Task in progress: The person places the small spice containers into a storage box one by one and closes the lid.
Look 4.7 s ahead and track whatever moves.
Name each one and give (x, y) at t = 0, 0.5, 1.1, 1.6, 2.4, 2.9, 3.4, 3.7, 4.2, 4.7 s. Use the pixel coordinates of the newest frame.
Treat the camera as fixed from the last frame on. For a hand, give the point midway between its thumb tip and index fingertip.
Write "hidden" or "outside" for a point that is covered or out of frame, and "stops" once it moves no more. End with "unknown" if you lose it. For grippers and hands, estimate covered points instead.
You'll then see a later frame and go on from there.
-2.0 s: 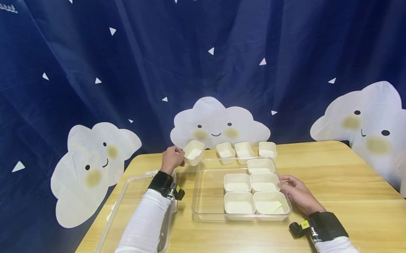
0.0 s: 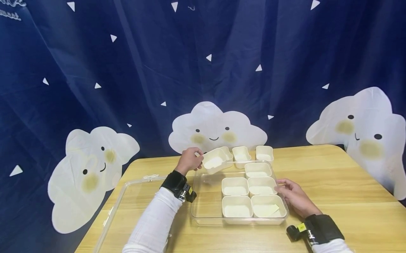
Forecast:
small white spice container: (214, 160) (219, 161) (223, 161) (227, 164) (233, 168) stops
left hand: (201, 157) (205, 158) (210, 157) (214, 159) (221, 162) (221, 163) stops

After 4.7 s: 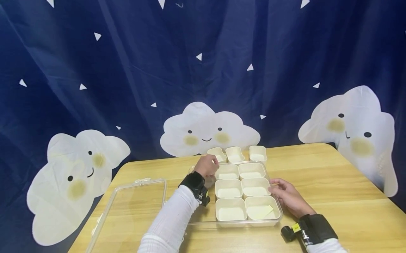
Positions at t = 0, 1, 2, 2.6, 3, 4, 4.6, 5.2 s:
small white spice container: (217, 154) (217, 154) (214, 154) (213, 148) (213, 148) (209, 145) (207, 156) (205, 161)
left hand: (216, 167) (218, 160) (212, 157) (209, 152) (207, 152) (200, 152) (196, 156) (195, 158)

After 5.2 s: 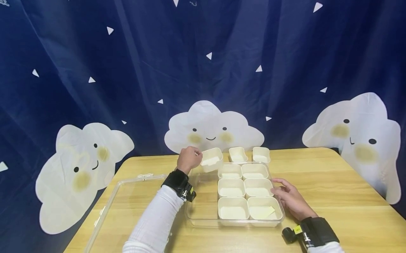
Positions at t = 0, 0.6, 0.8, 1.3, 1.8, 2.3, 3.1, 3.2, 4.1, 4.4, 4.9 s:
small white spice container: (211, 160) (209, 164) (208, 165) (207, 167) (207, 169) (207, 170) (206, 173) stops
left hand: (200, 156) (198, 160) (197, 161) (195, 163) (195, 164) (196, 165) (199, 169) (199, 169) (197, 182) (198, 179) (194, 174)

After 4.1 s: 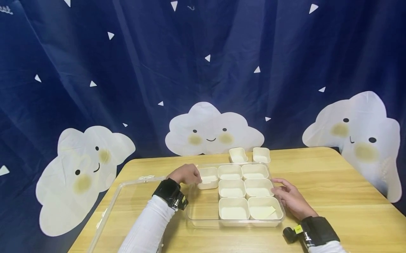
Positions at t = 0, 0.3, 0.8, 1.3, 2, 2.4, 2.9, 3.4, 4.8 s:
left hand: (198, 183) (198, 180) (194, 175) (187, 183) (187, 194) stops
right hand: (272, 186) (272, 186) (272, 186) (272, 187) (275, 173) (273, 161) (271, 152) (264, 151) (274, 152)

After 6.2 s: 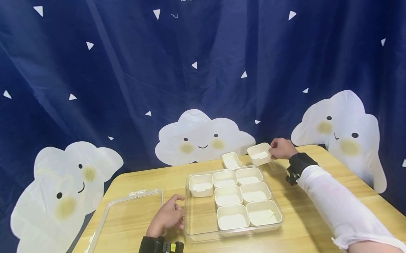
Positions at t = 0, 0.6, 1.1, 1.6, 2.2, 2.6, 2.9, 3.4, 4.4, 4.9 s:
small white spice container: (259, 154) (258, 153) (255, 154) (252, 157) (246, 163) (244, 165) (239, 169) (233, 173) (216, 187) (205, 191)
right hand: (271, 150) (270, 148) (265, 147) (260, 150) (255, 157) (250, 158) (247, 161) (241, 166) (224, 179) (214, 183)

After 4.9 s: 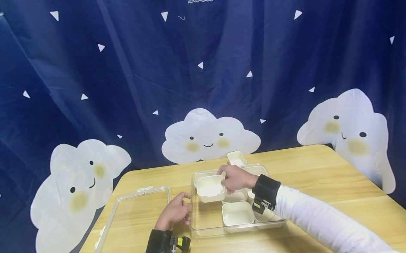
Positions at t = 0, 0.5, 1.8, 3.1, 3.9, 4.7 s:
small white spice container: (211, 188) (206, 191) (207, 198) stops
right hand: (219, 180) (215, 183) (213, 190) (214, 185) (226, 161) (233, 155)

